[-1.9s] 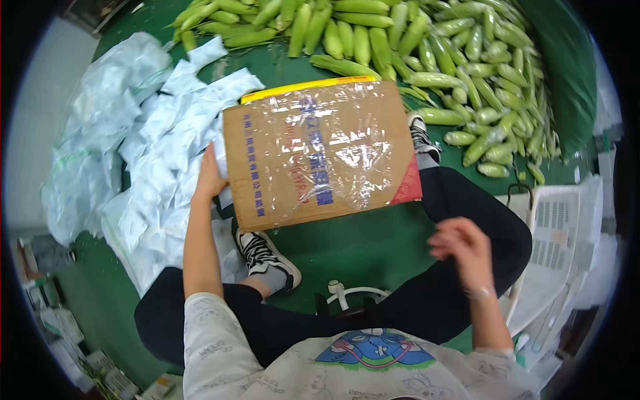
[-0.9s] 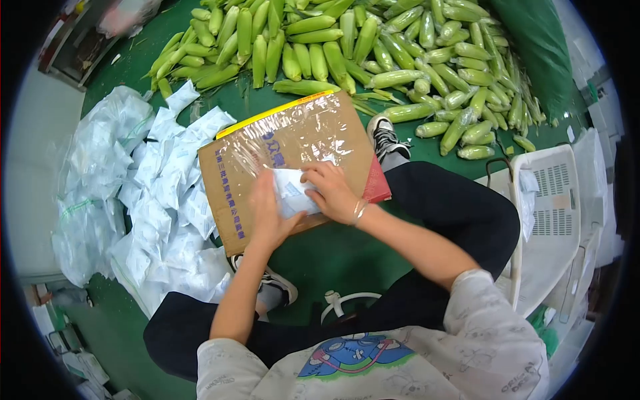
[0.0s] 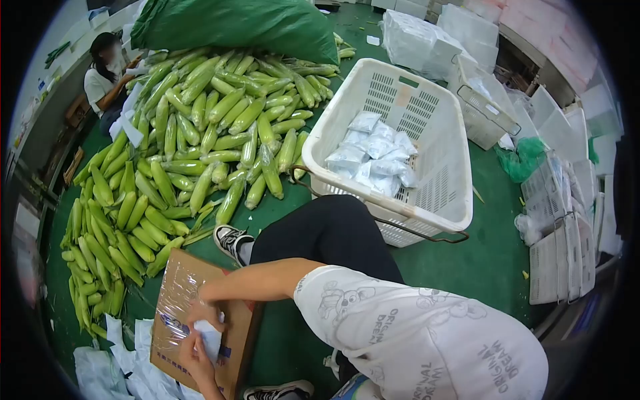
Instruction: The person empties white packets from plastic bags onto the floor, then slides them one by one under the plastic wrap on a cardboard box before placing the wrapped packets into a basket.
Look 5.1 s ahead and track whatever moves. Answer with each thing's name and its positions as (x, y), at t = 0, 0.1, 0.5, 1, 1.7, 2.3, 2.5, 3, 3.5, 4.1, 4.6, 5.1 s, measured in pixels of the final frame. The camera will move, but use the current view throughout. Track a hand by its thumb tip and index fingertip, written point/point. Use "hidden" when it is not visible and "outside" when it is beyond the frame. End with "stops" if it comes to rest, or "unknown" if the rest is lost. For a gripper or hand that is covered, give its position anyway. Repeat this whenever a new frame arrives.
white packet: (208, 338) (205, 332) (196, 331) (203, 352) (231, 363) (218, 345) (261, 360) (276, 348) (240, 368) (321, 297) hidden hidden
clear plastic wrap: (183, 298) (179, 296) (173, 309) (182, 327) (186, 320) (183, 302) (187, 320) (189, 323) (189, 323) (189, 323) (189, 323) (193, 317)
left hand: (204, 342)/(198, 339) (215, 343)/(197, 328) (196, 353)/(183, 329) (209, 372)/(191, 351) (218, 356)/(196, 343) (204, 331)/(200, 328) (251, 342)/(266, 342) (271, 364)/(296, 351) (233, 371)/(228, 348) (307, 321)/(278, 310) (198, 383)/outside (172, 337)/(136, 325)
right hand: (233, 331)/(200, 329) (224, 327)/(194, 319) (235, 321)/(221, 314) (214, 324)/(213, 322) (252, 345)/(213, 341) (200, 327)/(195, 336) (204, 340)/(189, 339) (242, 308)/(252, 318) (277, 399)/(248, 399) (317, 221)/(323, 229) (238, 312)/(229, 301) (229, 313)/(220, 316)

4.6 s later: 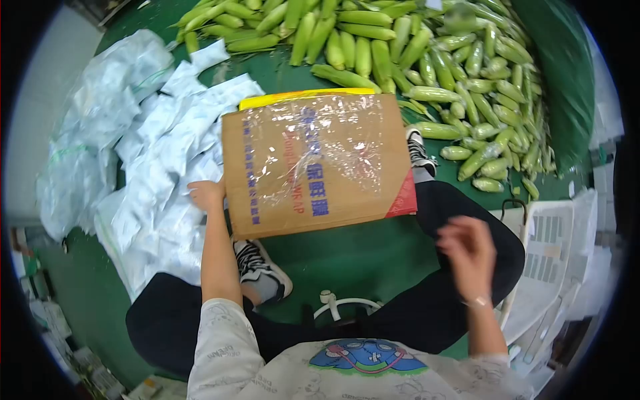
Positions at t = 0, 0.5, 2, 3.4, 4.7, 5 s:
white packet: hidden (321, 109) (347, 189) (351, 315) (487, 291) hidden
clear plastic wrap: (320, 148) (343, 155) (315, 128) (316, 147) (315, 156) (315, 156)
left hand: (222, 178)/(188, 185) (311, 143)/(299, 87) (343, 213)/(344, 175) (382, 325)/(395, 317) (480, 317)/(469, 293) (240, 126)/(223, 115)
right hand: (450, 239)/(455, 223) (395, 206)/(389, 198) (347, 204)/(319, 190) (319, 215)/(301, 190) (521, 251)/(515, 254) (544, 254)/(542, 245)

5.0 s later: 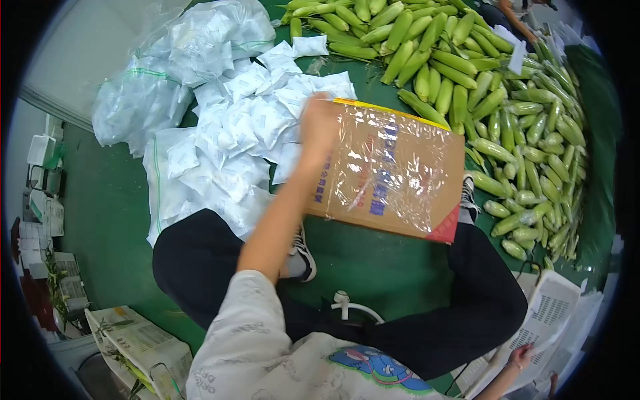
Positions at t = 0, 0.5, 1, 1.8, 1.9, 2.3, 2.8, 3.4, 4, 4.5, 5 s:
white packet: hidden hidden (419, 124) (404, 179) (400, 179) (401, 190) (399, 183) (410, 196) (398, 223) (405, 217) (393, 210)
clear plastic wrap: (385, 165) (385, 165) (396, 174) (396, 142) (397, 141) (398, 147) (389, 143) (403, 145) (408, 156) (406, 152) (403, 144)
left hand: (343, 112)/(329, 98) (247, 127)/(240, 123) (414, 146)/(428, 106) (392, 203)/(401, 158) (385, 209)/(374, 166) (341, 198)/(343, 204) (337, 208)/(336, 219) (389, 201)/(414, 180) (391, 240)/(409, 215) (411, 238)/(415, 201) (415, 192)/(398, 184)
right hand: (542, 324)/(543, 316) (436, 218)/(435, 216) (428, 231)/(431, 228) (399, 194)/(408, 166) (405, 210)/(413, 160) (418, 219)/(415, 170) (409, 212)/(418, 165) (416, 214)/(406, 188) (409, 244)/(409, 224) (409, 242)/(396, 201) (399, 184)/(383, 170)

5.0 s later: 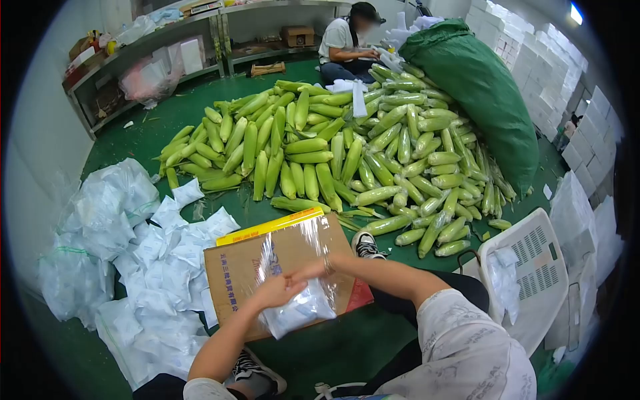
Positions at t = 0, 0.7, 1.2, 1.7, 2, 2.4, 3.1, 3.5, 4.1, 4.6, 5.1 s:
white packet: (298, 309) (336, 368) (343, 380) (506, 310) (522, 272) hidden hidden hidden hidden hidden hidden
white packet: hidden hidden hidden hidden hidden hidden (297, 276) (290, 266) (303, 313) (294, 326) (296, 299)
clear plastic wrap: (285, 250) (280, 270) (280, 270) (280, 270) (280, 270) (280, 270) (284, 255) (267, 257) (278, 267) (282, 262) (278, 254)
left hand: (305, 287)/(293, 287) (301, 377)/(320, 362) (341, 337)/(354, 343) (475, 331)/(481, 313) (174, 280)/(152, 293) (161, 287)/(148, 309) (286, 287)/(302, 265) (260, 320)/(245, 317) (311, 319)/(306, 297) (306, 320)/(311, 311) (303, 306)/(291, 282)
right hand: (290, 288)/(277, 282) (347, 326)/(344, 331) (326, 397)/(339, 390) (541, 267)/(530, 264) (535, 275)/(528, 274) (339, 300)/(340, 292) (308, 260)/(310, 255) (313, 277)/(288, 251) (310, 329)/(298, 301) (321, 324)/(303, 299) (290, 282)/(282, 282)

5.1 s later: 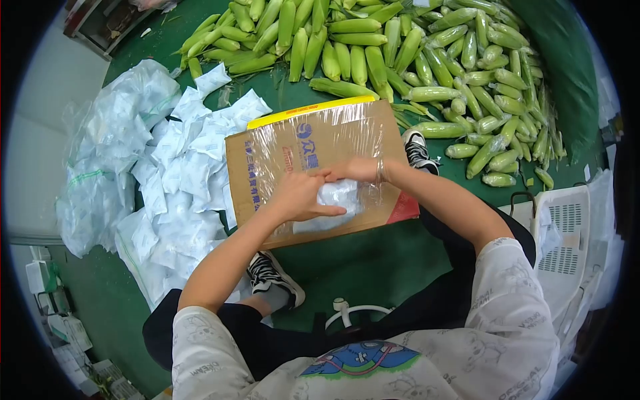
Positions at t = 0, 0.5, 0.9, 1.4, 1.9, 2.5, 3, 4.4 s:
white packet: (332, 203) (369, 353) (364, 287) (354, 285) (453, 286) (566, 260) hidden hidden
white packet: hidden hidden hidden hidden hidden hidden (183, 158) (330, 203)
clear plastic wrap: (315, 143) (316, 162) (316, 162) (316, 162) (316, 162) (316, 162) (323, 166) (316, 144)
left hand: (340, 214)/(328, 181) (370, 327)/(389, 346) (317, 290)/(357, 281) (344, 233)/(368, 236) (449, 309)/(444, 278) (189, 163)/(167, 190) (202, 165)/(169, 158) (313, 202)/(312, 202)
right hand: (327, 180)/(317, 179) (332, 231)/(319, 210) (387, 225)/(383, 246) (361, 333)/(366, 314) (470, 257)/(453, 252) (567, 278)/(560, 264) (381, 219)/(381, 197) (355, 220)/(325, 174)

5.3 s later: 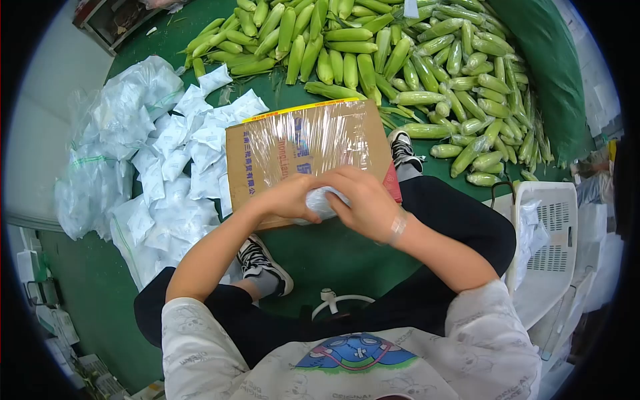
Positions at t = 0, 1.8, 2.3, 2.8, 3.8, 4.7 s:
white packet: (324, 202) (347, 257) (389, 277) (530, 236) hidden hidden
white packet: hidden hidden hidden hidden (191, 137) (305, 150)
clear plastic wrap: (305, 148) (309, 153) (309, 153) (309, 153) (310, 158) (308, 129)
left hand: (313, 221)/(328, 194) (314, 245)/(307, 238) (394, 265)/(386, 276) (502, 285)/(518, 258) (194, 133)/(179, 141) (300, 146)/(296, 147)
right hand: (331, 208)/(327, 185) (365, 242)/(373, 233) (416, 253)/(418, 246) (523, 239)/(523, 233) (369, 199)/(368, 188) (321, 141)/(316, 130)

